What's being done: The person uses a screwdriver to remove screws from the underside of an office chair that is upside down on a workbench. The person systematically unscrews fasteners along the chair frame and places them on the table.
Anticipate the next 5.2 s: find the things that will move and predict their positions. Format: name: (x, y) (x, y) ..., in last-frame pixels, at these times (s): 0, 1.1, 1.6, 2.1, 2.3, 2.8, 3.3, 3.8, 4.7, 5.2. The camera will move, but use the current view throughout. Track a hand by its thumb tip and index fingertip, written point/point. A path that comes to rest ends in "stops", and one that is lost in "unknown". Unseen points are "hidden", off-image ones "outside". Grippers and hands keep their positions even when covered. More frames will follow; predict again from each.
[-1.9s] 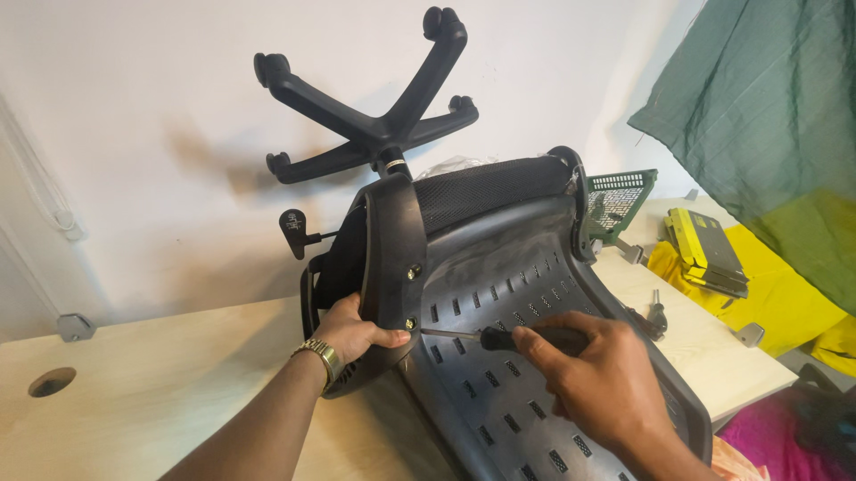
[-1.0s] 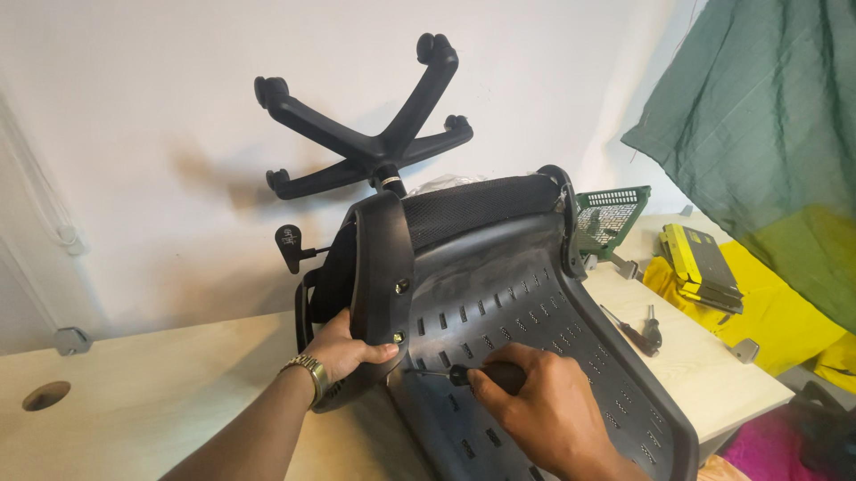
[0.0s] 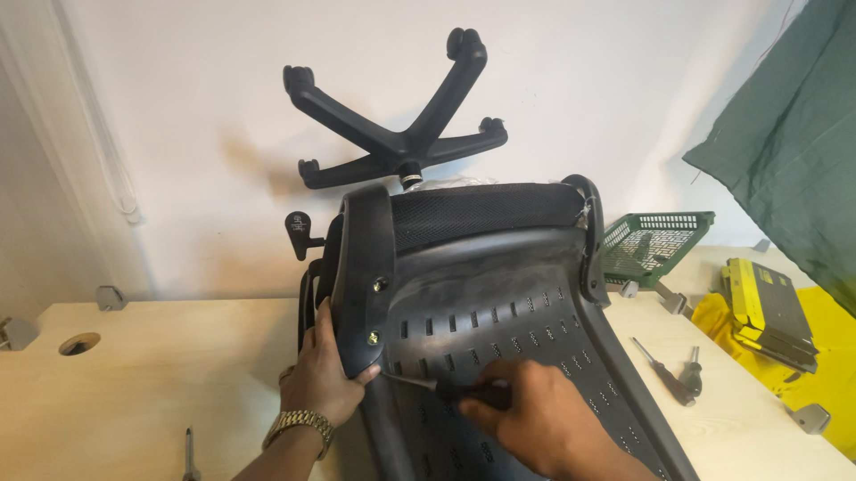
black-handled screwdriver: (445, 389) (442, 341) (425, 331) (431, 334) (430, 334) (420, 334) (418, 331) (435, 337) (424, 342) (421, 351)
small brass screw: (373, 338) (373, 338) (378, 333) (379, 332) (380, 335) (380, 334) (380, 333) (377, 336) (369, 365) hidden
left hand: (378, 371)/(319, 299) (377, 369)/(316, 301) (378, 376)/(324, 304) (382, 373)/(322, 303) (376, 374)/(324, 301) (376, 370)/(321, 302) (378, 370)/(324, 303) (369, 374)/(323, 303) (381, 375)/(325, 305) (369, 370)/(307, 371)
right hand: (473, 410)/(489, 389) (406, 346)/(400, 335) (382, 335)/(377, 337) (387, 339)/(385, 328) (384, 339)/(387, 331) (375, 332)/(386, 330) (381, 339)/(390, 343) (397, 339)/(401, 329) (384, 335)/(384, 338) (379, 352)/(383, 338)

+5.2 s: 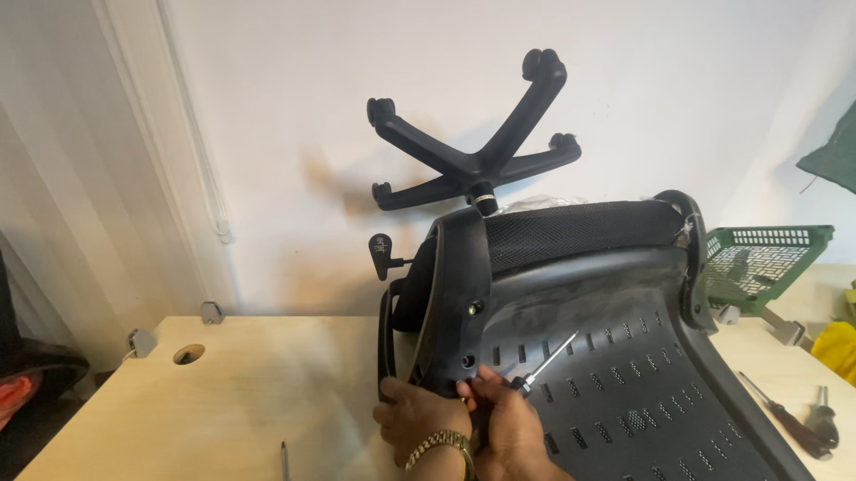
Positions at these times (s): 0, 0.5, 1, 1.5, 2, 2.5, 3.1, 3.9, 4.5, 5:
black-handled screwdriver: (520, 385) (522, 379) (558, 410) (559, 418) (557, 376) (564, 310) (551, 332) (550, 333) (541, 325) (535, 311)
left hand: (466, 401)/(404, 395) (422, 422)/(428, 403) (346, 454)/(341, 462) (336, 455)/(330, 439) (472, 303)/(462, 314) (487, 300)/(462, 300) (495, 337)/(467, 309) (481, 328)/(479, 315) (482, 331)/(482, 315) (492, 346)/(467, 302)
right hand: (477, 382)/(479, 367) (484, 382)/(488, 366) (524, 411)/(520, 409) (526, 421)/(525, 423) (528, 367)/(524, 378) (522, 310)/(530, 327) (512, 328)/(521, 345) (513, 333)/(524, 349) (506, 317)/(503, 338) (502, 317)/(504, 343)

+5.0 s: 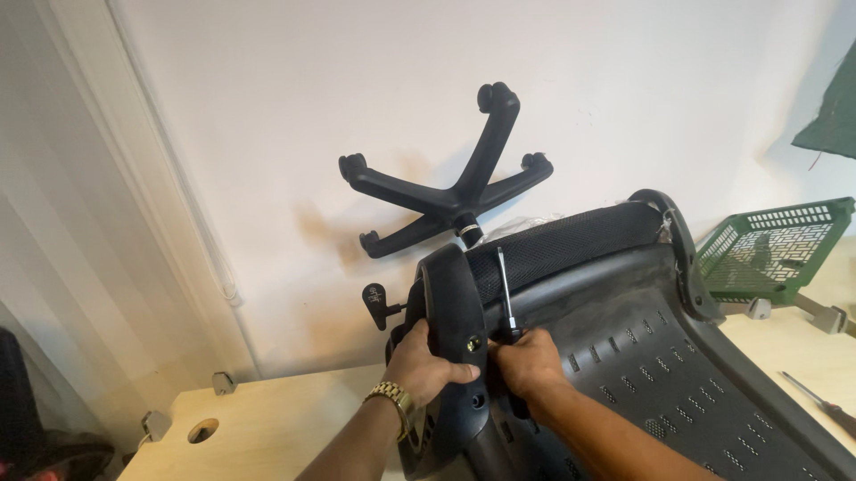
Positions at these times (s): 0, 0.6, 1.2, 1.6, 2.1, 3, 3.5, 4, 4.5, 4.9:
black-handled screwdriver: (514, 333) (512, 331) (518, 332) (518, 333) (520, 334) (531, 333) (525, 330) (534, 338) (530, 342) (538, 345)
small brass screw: (472, 343) (472, 343) (472, 343) (472, 343) (472, 343) (472, 343) (472, 343) (472, 343) (485, 333) (489, 341)
left hand: (474, 375)/(447, 335) (466, 363)/(461, 341) (473, 362)/(469, 344) (472, 362)/(469, 345) (473, 361)/(471, 346) (483, 347)/(472, 334) (476, 347)/(467, 336) (475, 344)/(467, 334) (480, 346)/(469, 334) (457, 323)/(465, 338)
right hand: (483, 344)/(489, 369) (484, 340)/(490, 365) (498, 346)/(500, 370) (499, 349)/(497, 366) (501, 348)/(505, 366) (507, 331)/(499, 346) (494, 324)/(489, 343) (498, 325)/(488, 335) (490, 339)/(491, 330) (495, 345)/(501, 339)

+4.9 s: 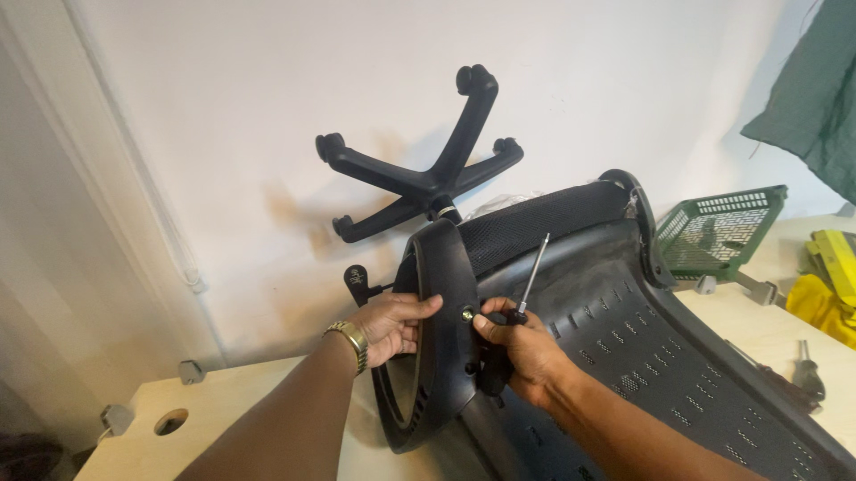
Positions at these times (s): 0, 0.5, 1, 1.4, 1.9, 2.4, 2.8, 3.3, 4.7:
black-handled screwdriver: (516, 317) (511, 311) (506, 304) (507, 297) (506, 312) (491, 290) (517, 311) (530, 367) (734, 265)
black office chair: (538, 265) (538, 265) (538, 265) (525, 258) (526, 266) (526, 266) (526, 266) (526, 266) (577, 237)
small brass screw: (468, 315) (459, 311) (451, 304) (448, 301) (436, 319) (379, 401) (347, 446) outside (593, 357)
left hand: (438, 297)/(445, 312) (402, 281)/(410, 310) (401, 278)/(404, 298) (304, 313)/(294, 317) (454, 319)/(454, 309) (461, 307)/(454, 302) (443, 334)/(443, 329) outside (688, 301)/(640, 273)
right hand: (476, 318)/(480, 312) (467, 318)/(467, 308) (464, 310)/(462, 301) (468, 304)/(469, 297) (469, 317)/(469, 313) (458, 306)/(454, 304) (483, 326)/(490, 333) (499, 377)/(513, 394) (752, 275)/(733, 268)

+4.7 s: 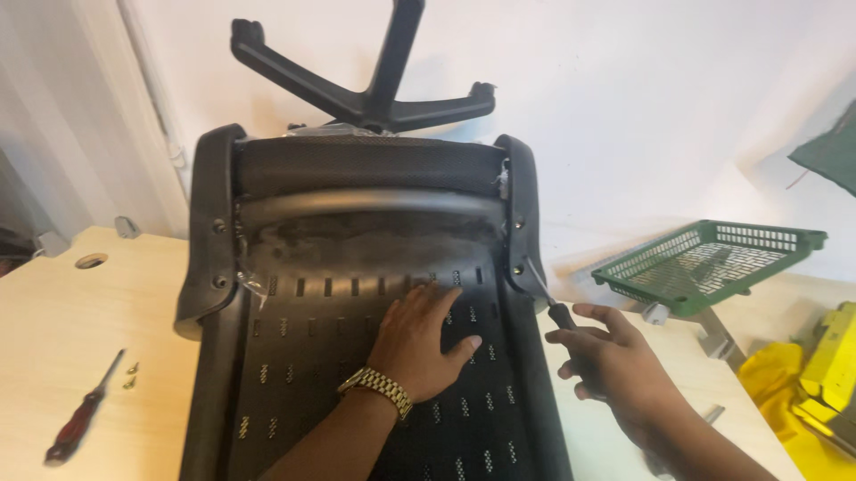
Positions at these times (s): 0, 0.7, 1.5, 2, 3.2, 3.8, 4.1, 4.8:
black-handled screwdriver: (562, 317) (529, 307) (519, 308) (501, 312) (516, 272) (506, 249) (506, 245) (493, 234)
black office chair: (370, 227) (314, 258) (314, 258) (284, 237) stops
left hand: (470, 340)/(449, 291) (439, 380)/(418, 329) (433, 377)/(411, 324) (421, 246)/(405, 210) (455, 265)/(421, 225) (458, 266)/(424, 221) (458, 266)/(424, 223) (462, 258)/(425, 217)
right hand: (565, 335)/(567, 319) (538, 315)/(542, 307) (535, 312)/(534, 314) (513, 325)/(516, 318) (526, 287)/(530, 271) (516, 253)/(526, 251) (513, 248)/(512, 246) (495, 219)/(515, 216)

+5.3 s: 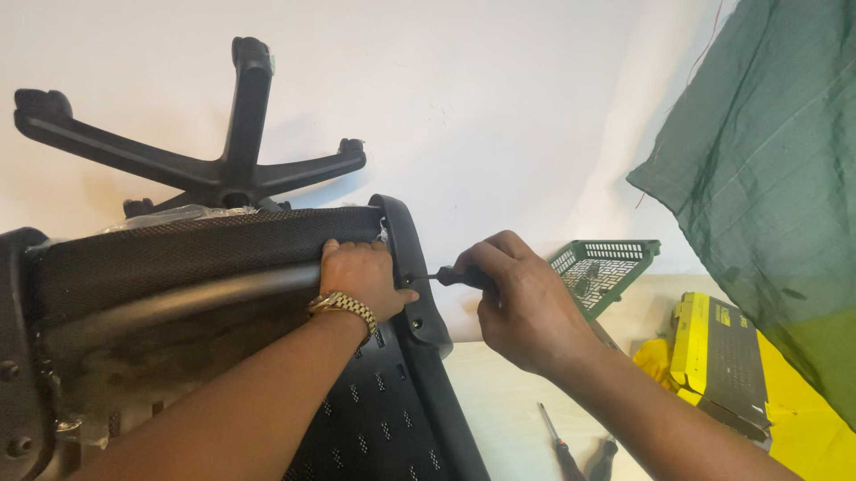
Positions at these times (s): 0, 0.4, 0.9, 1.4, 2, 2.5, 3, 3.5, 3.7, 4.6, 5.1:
black-handled screwdriver: (451, 277) (457, 273) (448, 269) (454, 272) (451, 273) (450, 273) (455, 276) (451, 270) (451, 272) (480, 330) (463, 328)
left hand: (418, 300)/(376, 267) (417, 301)/(375, 266) (417, 302)/(375, 267) (418, 301)/(376, 265) (419, 301)/(375, 264) (419, 301)/(375, 264) (419, 299)/(376, 263) (418, 299)/(376, 259) (419, 299)/(376, 261) (397, 302)/(380, 261) (397, 304)/(378, 261)
right hand: (479, 286)/(459, 263) (478, 266)/(475, 238) (466, 251)/(467, 235) (472, 261)/(483, 239) (473, 259)/(482, 245) (463, 270)/(465, 240) (479, 265)/(490, 246) (472, 263)/(474, 236) (462, 265)/(472, 238) (504, 331)/(510, 321) (479, 340)/(479, 322)

